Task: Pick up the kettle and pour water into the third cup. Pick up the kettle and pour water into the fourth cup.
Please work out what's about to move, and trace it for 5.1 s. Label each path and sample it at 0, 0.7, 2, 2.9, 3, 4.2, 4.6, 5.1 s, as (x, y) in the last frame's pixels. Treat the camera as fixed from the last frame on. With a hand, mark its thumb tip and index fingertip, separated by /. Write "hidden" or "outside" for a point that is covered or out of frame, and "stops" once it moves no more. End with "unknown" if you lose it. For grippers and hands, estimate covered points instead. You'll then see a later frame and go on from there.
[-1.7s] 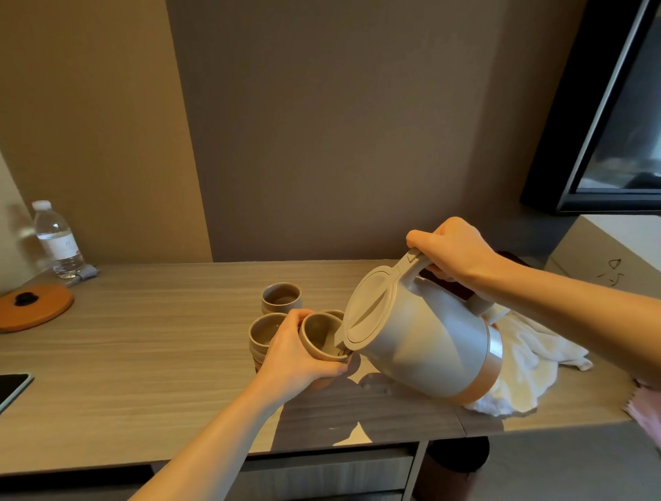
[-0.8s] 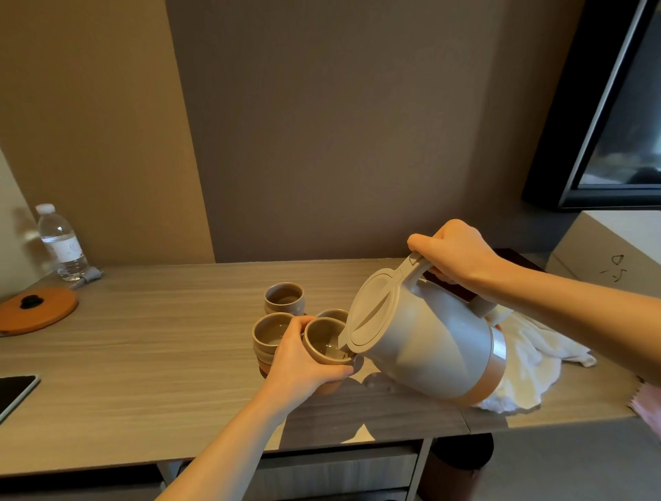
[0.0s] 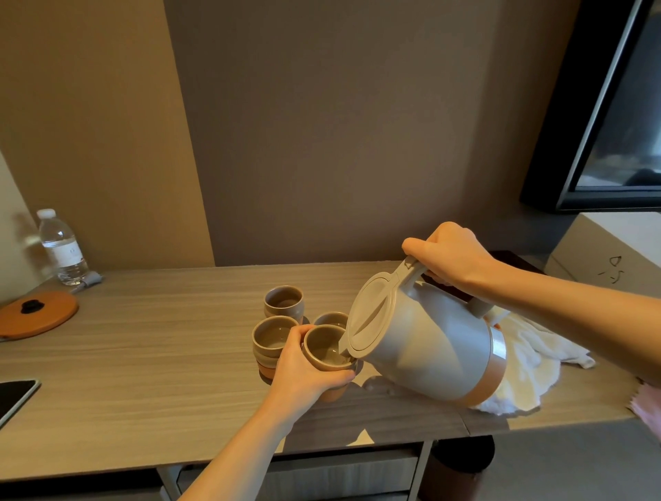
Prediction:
beige kettle with orange base: (428, 341) (423, 336) (414, 327) (412, 318) (413, 317) (411, 328) stops
ceramic cup with terracotta base: (327, 354) (325, 355) (319, 353) (320, 320) (322, 316) (332, 276) (336, 288) (334, 297)
left hand: (360, 376)/(322, 328) (358, 376)/(317, 328) (356, 368)/(312, 327) (350, 332)/(308, 292) (352, 328)/(311, 290) (351, 278)/(316, 256) (348, 295)/(323, 277) (346, 312)/(320, 290)
right hand: (404, 241)/(423, 270) (393, 238)/(412, 270) (385, 231)/(408, 261) (442, 226)/(447, 249) (448, 229)/(450, 252) (462, 274)/(454, 289) (462, 276)/(456, 292) (463, 277)/(455, 295)

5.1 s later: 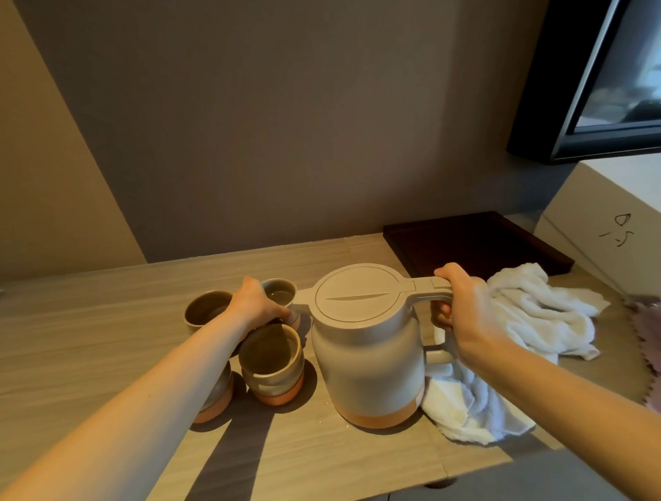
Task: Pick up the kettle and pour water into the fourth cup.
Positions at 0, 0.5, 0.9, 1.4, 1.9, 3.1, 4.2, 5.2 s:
beige kettle with orange base: (368, 347) (365, 347) (362, 345) (352, 348) (354, 355) (342, 383) (360, 409) (352, 424)
ceramic cup with terracotta base: (208, 311) (208, 311) (218, 316) (217, 306) (178, 278) (192, 385) (222, 428) (229, 452)
left hand: (294, 317)/(263, 289) (244, 321)/(203, 279) (234, 327)/(197, 303) (235, 310)/(201, 292) (208, 272)/(166, 245) (241, 417)/(213, 334) (270, 461)/(238, 370) (279, 478)/(239, 396)
right hand: (434, 269)/(425, 295) (431, 267)/(423, 292) (425, 264)/(419, 291) (405, 257)/(400, 285) (408, 251)/(396, 277) (349, 220)/(362, 269) (318, 250)/(352, 301) (294, 273)/(335, 325)

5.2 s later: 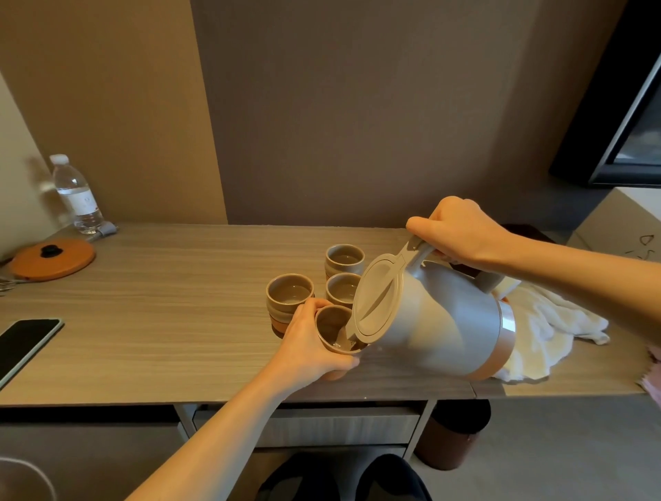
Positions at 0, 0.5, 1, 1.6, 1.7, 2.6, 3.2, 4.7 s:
beige kettle with orange base: (434, 315) (435, 315) (436, 315) (433, 315) (433, 315) (432, 309) (424, 303) (418, 298)
ceramic cup with terracotta base: (338, 333) (338, 333) (338, 335) (338, 339) (339, 339) (338, 339) (335, 341) (320, 309)
left hand: (366, 358)/(338, 306) (366, 358)/(339, 305) (366, 361)/(340, 308) (367, 367)/(340, 315) (368, 367)/(341, 314) (368, 366)/(341, 314) (364, 366)/(336, 314) (351, 327)/(314, 282)
right hand: (406, 216)/(430, 252) (402, 216)/(427, 250) (400, 218)/(434, 249) (393, 225)/(434, 244) (392, 226)/(433, 246) (383, 220)/(424, 236) (368, 218)/(410, 235) (445, 206)/(460, 228)

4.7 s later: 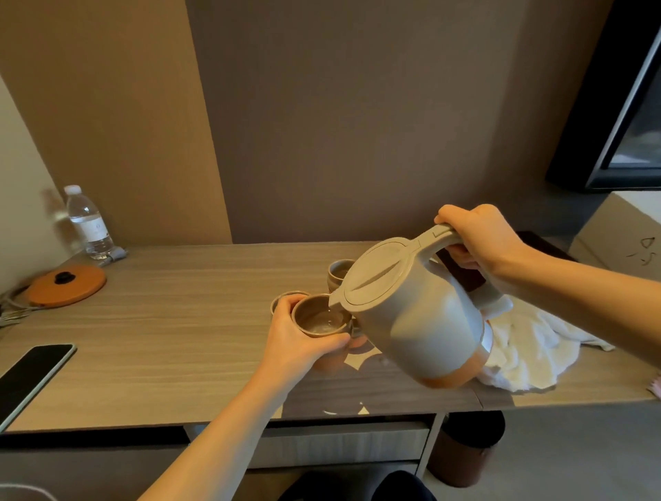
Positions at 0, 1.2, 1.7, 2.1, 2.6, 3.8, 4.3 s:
beige kettle with orange base: (415, 312) (425, 284) (413, 280) (412, 282) (415, 284) (423, 290) (417, 287)
ceramic cup with terracotta base: (321, 325) (309, 262) (307, 273) (302, 279) stops
left hand: (352, 343)/(315, 299) (327, 256)/(296, 239) (319, 277)/(296, 257) (315, 287)/(287, 267) (346, 252)/(318, 230) (427, 265)/(368, 246) (417, 261)/(372, 242)
right hand: (437, 221)/(452, 242) (473, 215)/(467, 235) (454, 214)/(447, 234) (456, 218)/(448, 235) (463, 222)/(454, 238) (470, 255)/(465, 269) (477, 250)/(456, 265)

